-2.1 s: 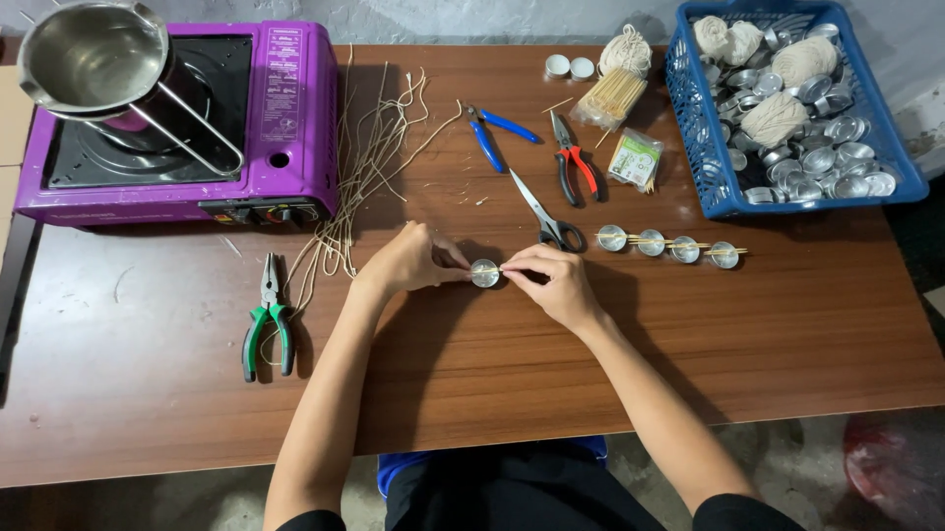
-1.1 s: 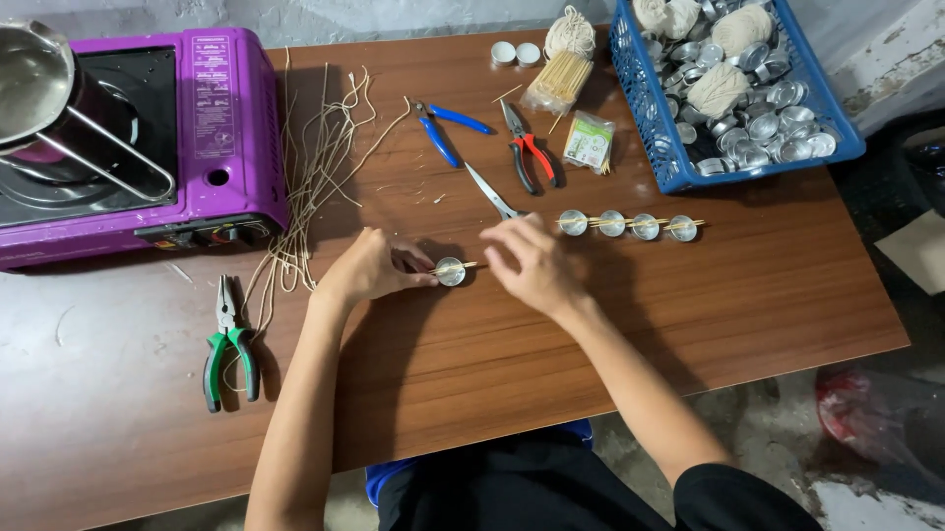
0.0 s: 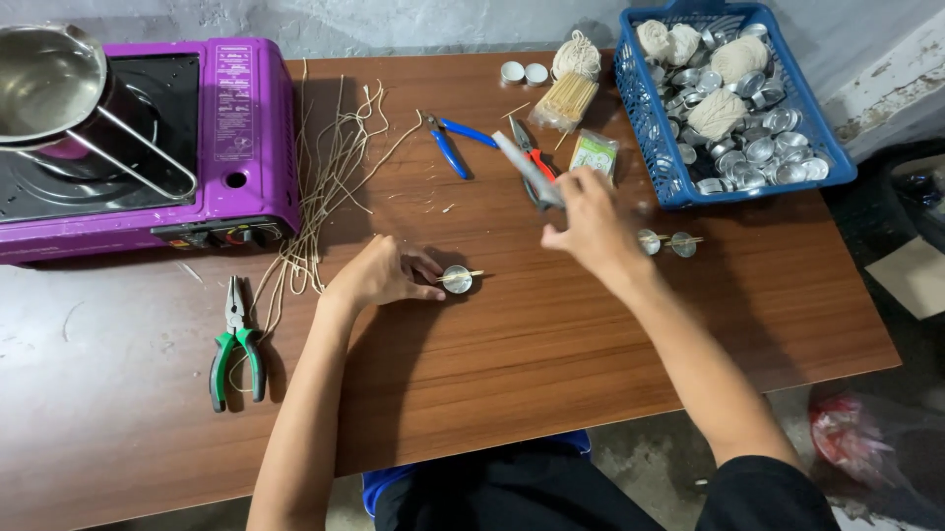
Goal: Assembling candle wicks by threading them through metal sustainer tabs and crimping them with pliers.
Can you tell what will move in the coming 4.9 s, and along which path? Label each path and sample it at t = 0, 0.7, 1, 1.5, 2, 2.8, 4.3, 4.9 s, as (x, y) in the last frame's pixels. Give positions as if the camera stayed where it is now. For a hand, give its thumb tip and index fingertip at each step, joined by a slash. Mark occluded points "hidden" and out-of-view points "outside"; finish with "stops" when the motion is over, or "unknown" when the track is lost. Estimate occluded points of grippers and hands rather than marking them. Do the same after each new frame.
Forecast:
black-handled scissors: (534, 176) (564, 159) (546, 152) (551, 136) (534, 154) stops
red and black pliers: (532, 155) (532, 155) (532, 155) (522, 161) (516, 163) hidden (505, 162) (505, 162)
tealight cup with wick and toothpicks: (458, 279) (456, 280) (456, 279) (457, 280) (456, 280) (455, 282) (468, 274) (531, 237)
left hand: (440, 303)/(438, 277) (442, 301)/(440, 275) (442, 301)/(438, 276) (443, 300)/(439, 275) (441, 299)/(439, 275) (432, 275)/(432, 267) (445, 309)/(439, 259) (448, 309)/(439, 258)
right hand: (550, 230)/(561, 190) (570, 194)/(572, 155) (558, 188)/(556, 147) (574, 170)/(565, 133) (548, 186)/(541, 155) (442, 168)/(456, 132) (469, 297)/(465, 262) (530, 258)/(528, 225)

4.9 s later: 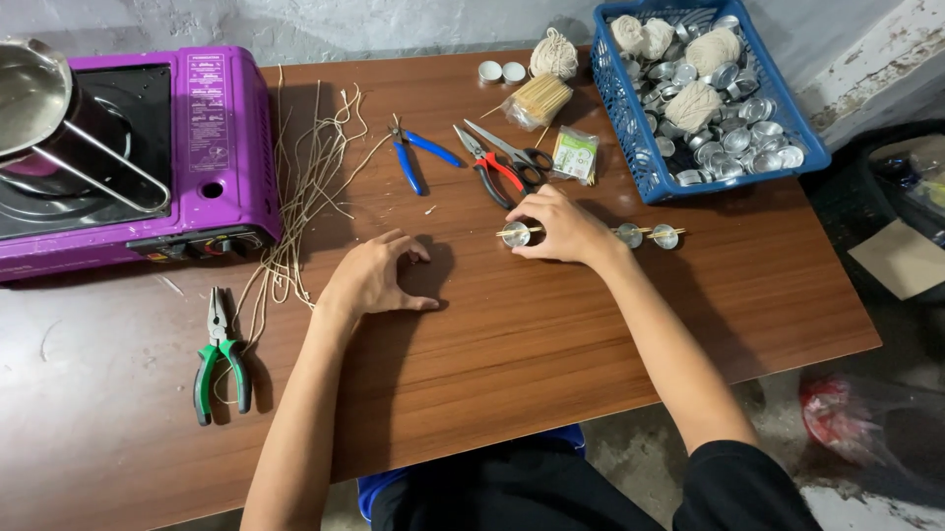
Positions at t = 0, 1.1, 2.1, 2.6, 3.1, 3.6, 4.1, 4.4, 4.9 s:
left hand: (434, 311)/(424, 260) (434, 308)/(426, 260) (434, 307)/(428, 260) (433, 307)/(427, 260) (438, 299)/(427, 258) (516, 249)/(505, 230) (533, 259)/(526, 222) (526, 254)/(517, 222) (522, 253)/(515, 215)
right hand: (516, 256)/(512, 223) (534, 257)/(531, 213) (560, 255)/(557, 223) (527, 258)/(526, 224) (535, 259)/(531, 222) (569, 239)/(568, 220) (566, 241)/(567, 229) stops

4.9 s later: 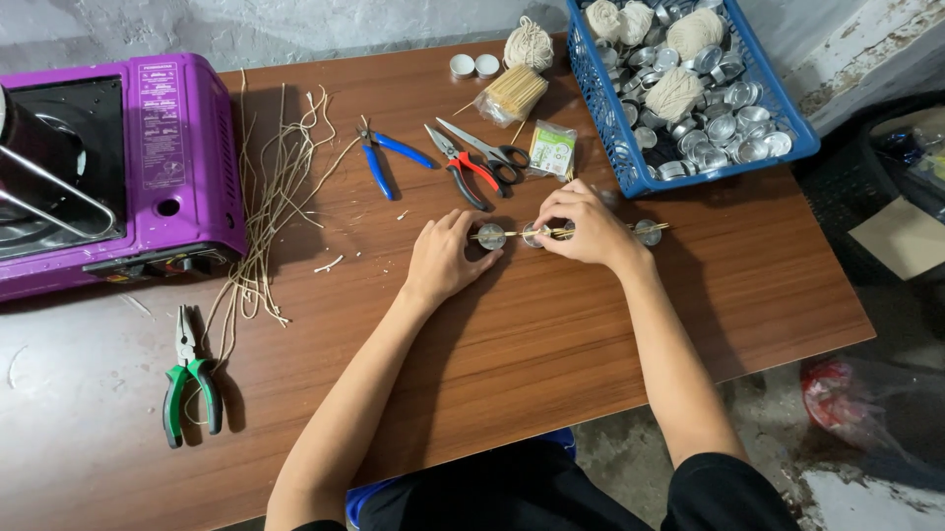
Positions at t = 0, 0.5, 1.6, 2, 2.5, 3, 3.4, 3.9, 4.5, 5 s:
left hand: (496, 256)/(488, 217) (495, 243)/(483, 227) (495, 234)/(481, 237) (496, 235)/(490, 231) (496, 234)/(489, 230) (499, 244)/(492, 227) (507, 262)/(487, 215) stops
right hand: (541, 241)/(541, 231) (539, 253)/(538, 219) (534, 253)/(534, 222) (534, 253)/(535, 221) (535, 254)/(534, 223) (532, 254)/(533, 224) (531, 255)/(532, 224) (530, 256)/(532, 223) (578, 251)/(577, 216) (569, 254)/(570, 219)

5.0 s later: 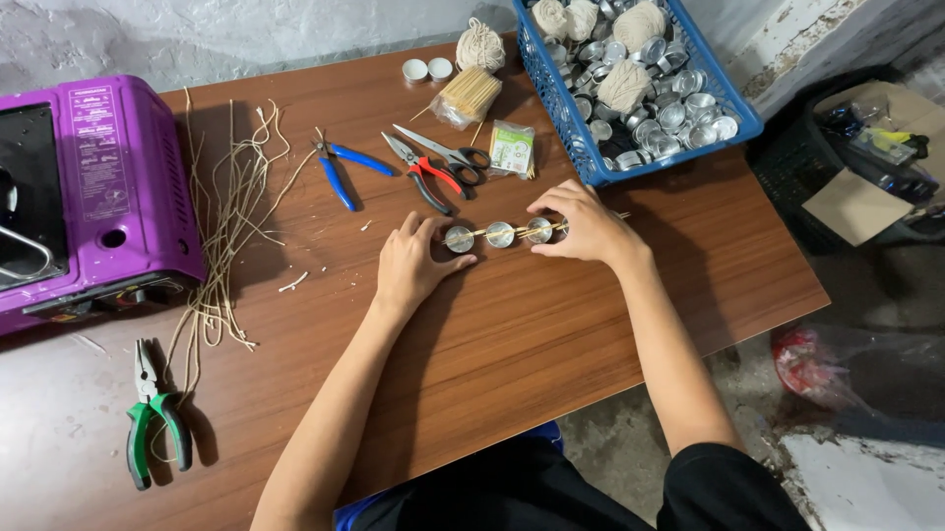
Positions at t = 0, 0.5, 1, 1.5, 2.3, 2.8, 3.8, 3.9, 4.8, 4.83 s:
right hand: (535, 252)/(532, 218) (545, 235)/(545, 230) (542, 234)/(543, 231) (542, 233)/(542, 231) (542, 234)/(539, 229) (513, 246)/(509, 212) (502, 238)/(504, 235) (501, 239)/(502, 236) (581, 220)/(569, 209) (583, 226)/(571, 211)

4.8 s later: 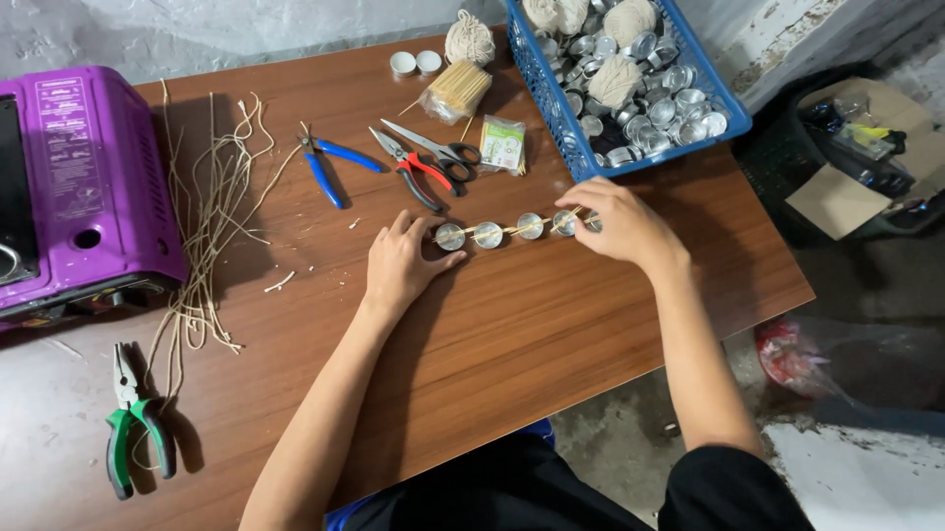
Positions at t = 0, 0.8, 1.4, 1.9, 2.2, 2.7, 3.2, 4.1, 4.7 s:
right hand: (575, 224)/(563, 209) (574, 231)/(565, 212) (567, 221)/(569, 217) (567, 225)/(568, 220) (545, 230)/(542, 217) (540, 228)/(539, 225) (537, 225)/(536, 222) stops

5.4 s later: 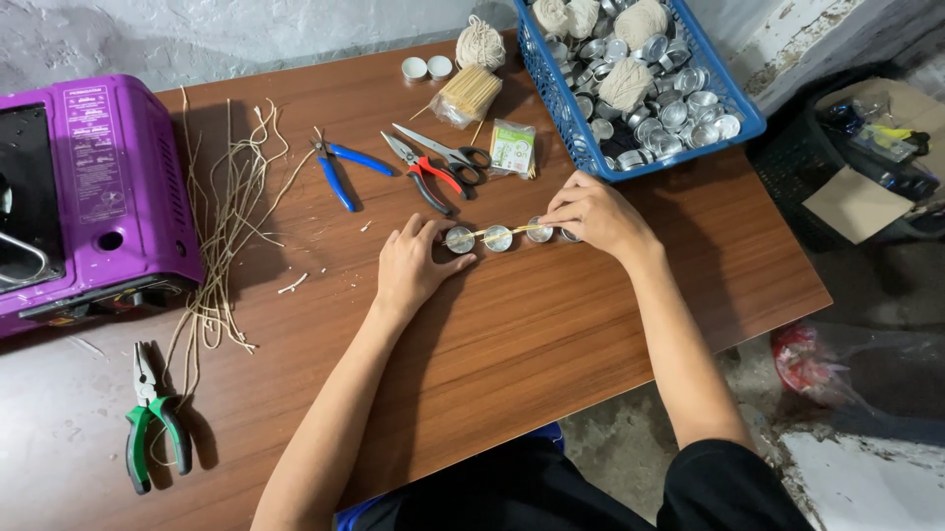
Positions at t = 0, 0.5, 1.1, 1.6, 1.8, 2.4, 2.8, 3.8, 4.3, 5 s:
right hand: (549, 223)/(545, 224) (518, 235)/(514, 226) (499, 237)/(496, 234) (498, 240)/(497, 236) (498, 241)/(497, 237) (497, 240)/(497, 237) (497, 241)/(497, 236) (504, 243)/(507, 237) (558, 234)/(554, 213) (574, 245)/(567, 213)

